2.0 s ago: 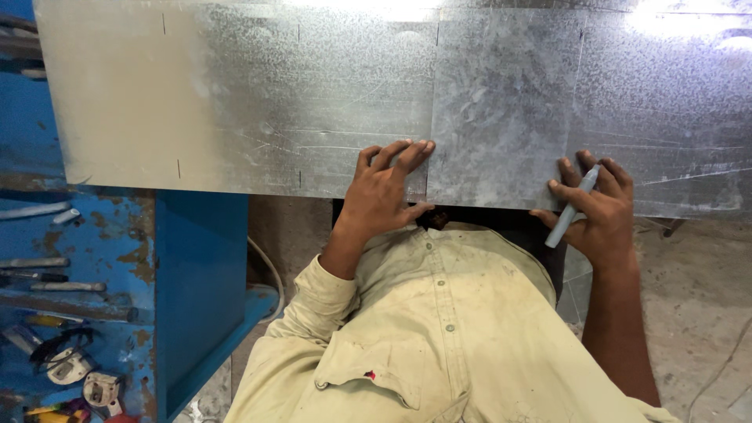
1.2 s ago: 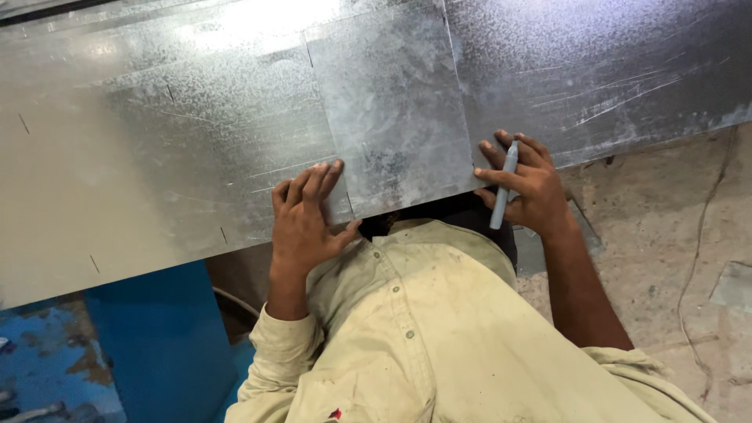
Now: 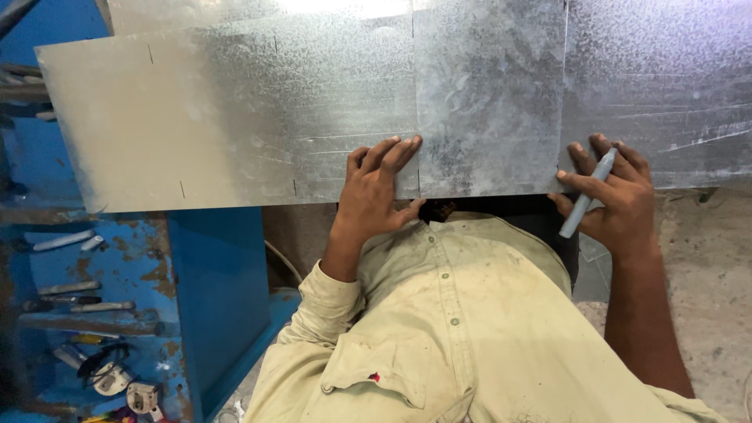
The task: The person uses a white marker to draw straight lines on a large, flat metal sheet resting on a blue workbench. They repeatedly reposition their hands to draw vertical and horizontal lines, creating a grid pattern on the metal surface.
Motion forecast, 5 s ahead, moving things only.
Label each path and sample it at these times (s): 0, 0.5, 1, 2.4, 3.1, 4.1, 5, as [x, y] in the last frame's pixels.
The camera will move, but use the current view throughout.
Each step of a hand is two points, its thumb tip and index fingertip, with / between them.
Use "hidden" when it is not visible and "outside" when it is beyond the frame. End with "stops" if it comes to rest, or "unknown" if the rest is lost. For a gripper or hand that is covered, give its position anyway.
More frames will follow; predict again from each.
gray-white marker pen: [589, 193] [588, 191] [587, 189] [556, 197] [573, 191] [605, 186] [618, 11]
left hand: [423, 200]/[411, 141] [424, 197]/[428, 164] [423, 197]/[427, 164] [434, 191]/[426, 162] [455, 193]/[492, 96] [431, 204]/[416, 114] [480, 158]/[521, 56]
right hand: [552, 193]/[563, 176] [550, 193]/[562, 176] [550, 192]/[562, 175] [523, 200]/[535, 179] [542, 195]/[552, 174] [572, 185]/[582, 159] outside

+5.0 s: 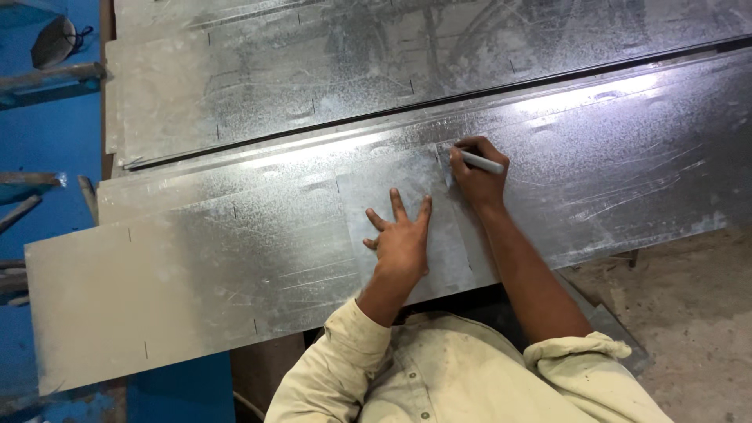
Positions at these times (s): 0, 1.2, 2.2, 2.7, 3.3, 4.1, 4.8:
gray-white marker pen: [479, 162] [477, 168] [477, 172] [510, 256] [508, 287] [503, 285] [561, 275]
left hand: [423, 273]/[429, 197] [417, 267]/[430, 199] [417, 265]/[427, 198] [415, 264]/[428, 201] [421, 267]/[429, 204] [425, 267]/[428, 205] [420, 309]/[416, 298]
right hand: [454, 148]/[458, 146] [458, 154]/[464, 161] [464, 157]/[466, 167] [485, 239]/[491, 237] [486, 268]/[494, 268] [483, 268]/[491, 265] [533, 249]/[538, 232]

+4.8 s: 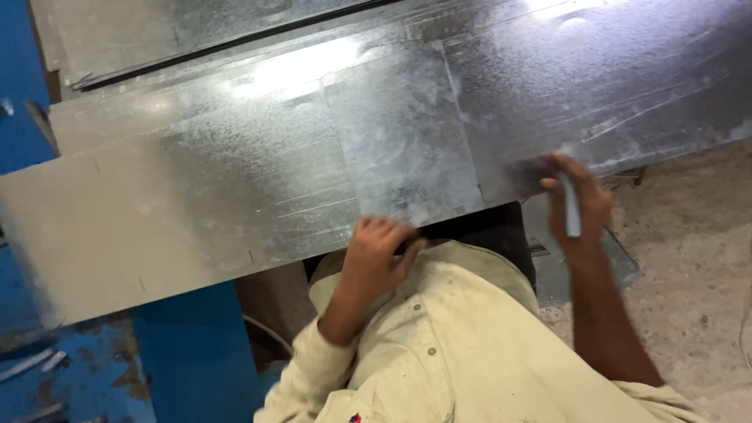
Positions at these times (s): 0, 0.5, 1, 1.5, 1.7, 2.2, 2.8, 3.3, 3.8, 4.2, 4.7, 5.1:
gray-white marker pen: [571, 204] [554, 200] [539, 196] [499, 204] [484, 218] [492, 194] [486, 210] [462, 213] [460, 212] [461, 214] stops
small rectangular metal template plate: [403, 135] [403, 135] [403, 135] [403, 135] [403, 135] [403, 135] [424, 148] [417, 136] [418, 131] stops
long galvanized metal sheet with tick marks: [322, 165] [304, 169] [232, 183] [197, 191] [202, 184] [323, 169] stops
left hand: [415, 242]/[410, 231] [299, 250]/[316, 263] [234, 261]/[256, 265] [185, 273]/[208, 273] [189, 270]/[204, 264] [238, 211]/[199, 215] [387, 244]/[344, 200] [385, 247]/[353, 195] [379, 242]/[345, 197] stops
right hand: [543, 175]/[552, 155] [494, 152]/[489, 145] [513, 169]/[513, 163] [484, 190]/[489, 183] [469, 200]/[474, 191] [462, 195]/[473, 184] [452, 245]/[459, 191] [430, 231]/[442, 193] stops

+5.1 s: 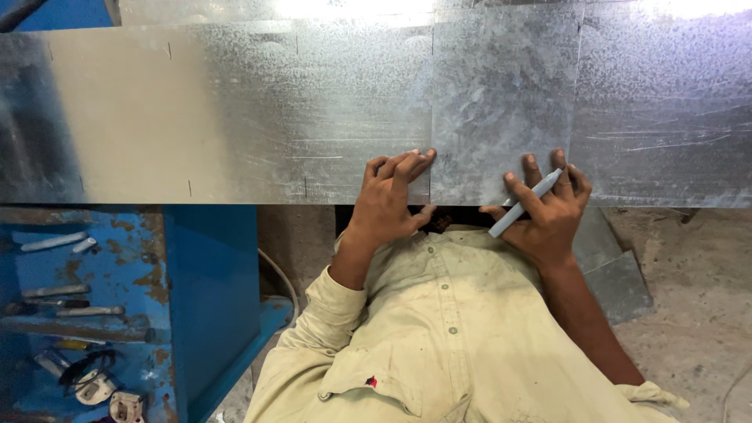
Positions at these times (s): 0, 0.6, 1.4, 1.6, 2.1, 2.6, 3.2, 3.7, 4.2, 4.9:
gray-white marker pen: [526, 203] [579, 221] [575, 217] [577, 216] [576, 215] [577, 216] [578, 213] [580, 216] [579, 211] [581, 206]
small rectangular metal template plate: [503, 107] [494, 120] [491, 114] [491, 108] [492, 109] [494, 111] [492, 112] [499, 111] [496, 109] [497, 104]
right hand: [481, 208]/[508, 178] [553, 218]/[562, 197] [550, 207]/[552, 196] [552, 207]/[554, 196] [551, 206]/[554, 195] [552, 209]/[557, 195] [551, 208]/[562, 195] [553, 207]/[561, 200] [558, 203]/[565, 197] [557, 199]/[563, 194]

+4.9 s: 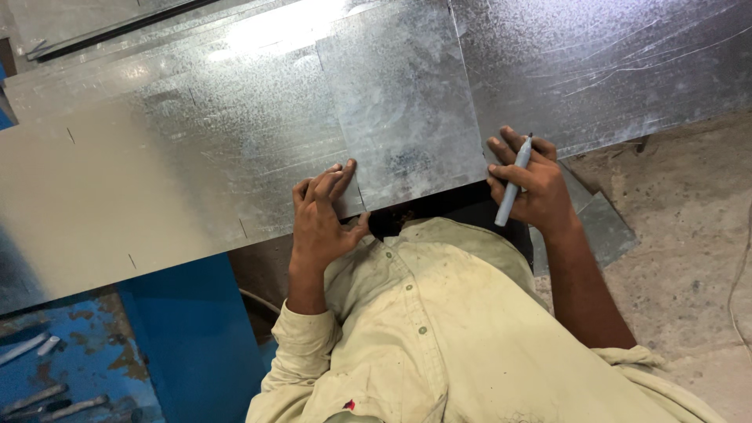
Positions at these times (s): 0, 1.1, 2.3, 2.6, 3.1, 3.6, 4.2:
gray-white marker pen: [513, 181] [565, 75] [497, 9] [502, 10] [498, 5] [516, 28] [523, 160]
left hand: [369, 210]/[341, 175] [392, 174]/[366, 102] [407, 146]/[428, 71] [410, 148]/[428, 69] [407, 147]/[428, 68] [410, 144]/[428, 65] [410, 146]/[429, 71]
right hand: [491, 179]/[494, 173] [559, 49]/[534, 45] outside outside/[475, 4] outside [486, 3]/[487, 14] [501, 140]/[505, 140]

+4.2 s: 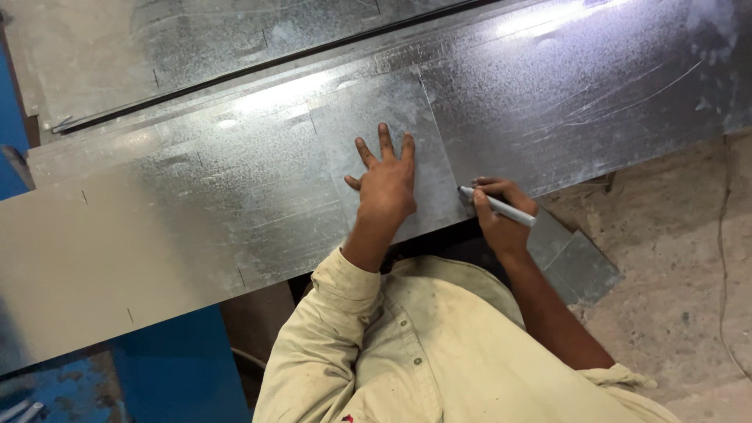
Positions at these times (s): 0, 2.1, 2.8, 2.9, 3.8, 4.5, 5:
gray-white marker pen: [499, 206] hidden [456, 226] [445, 237] [418, 232] [398, 241] [435, 235]
small rectangular metal template plate: [387, 159] [387, 159] [387, 159] [387, 159] [260, 189] [368, 170] [375, 166]
long galvanized metal sheet with tick marks: [308, 188] [204, 214] [330, 176] [327, 179] [263, 200] stops
left hand: [397, 200]/[408, 136] [238, 279]/[258, 286] [129, 312]/[137, 302] [115, 322]/[130, 316] [244, 200]/[202, 203] [329, 282]/[289, 228] [330, 273]/[284, 226]
right hand: [478, 190]/[481, 189] [506, 174]/[490, 159] [439, 208]/[434, 208] [432, 218]/[424, 218] [399, 240]/[398, 224] [382, 257]/[375, 228] [409, 246]/[413, 219]

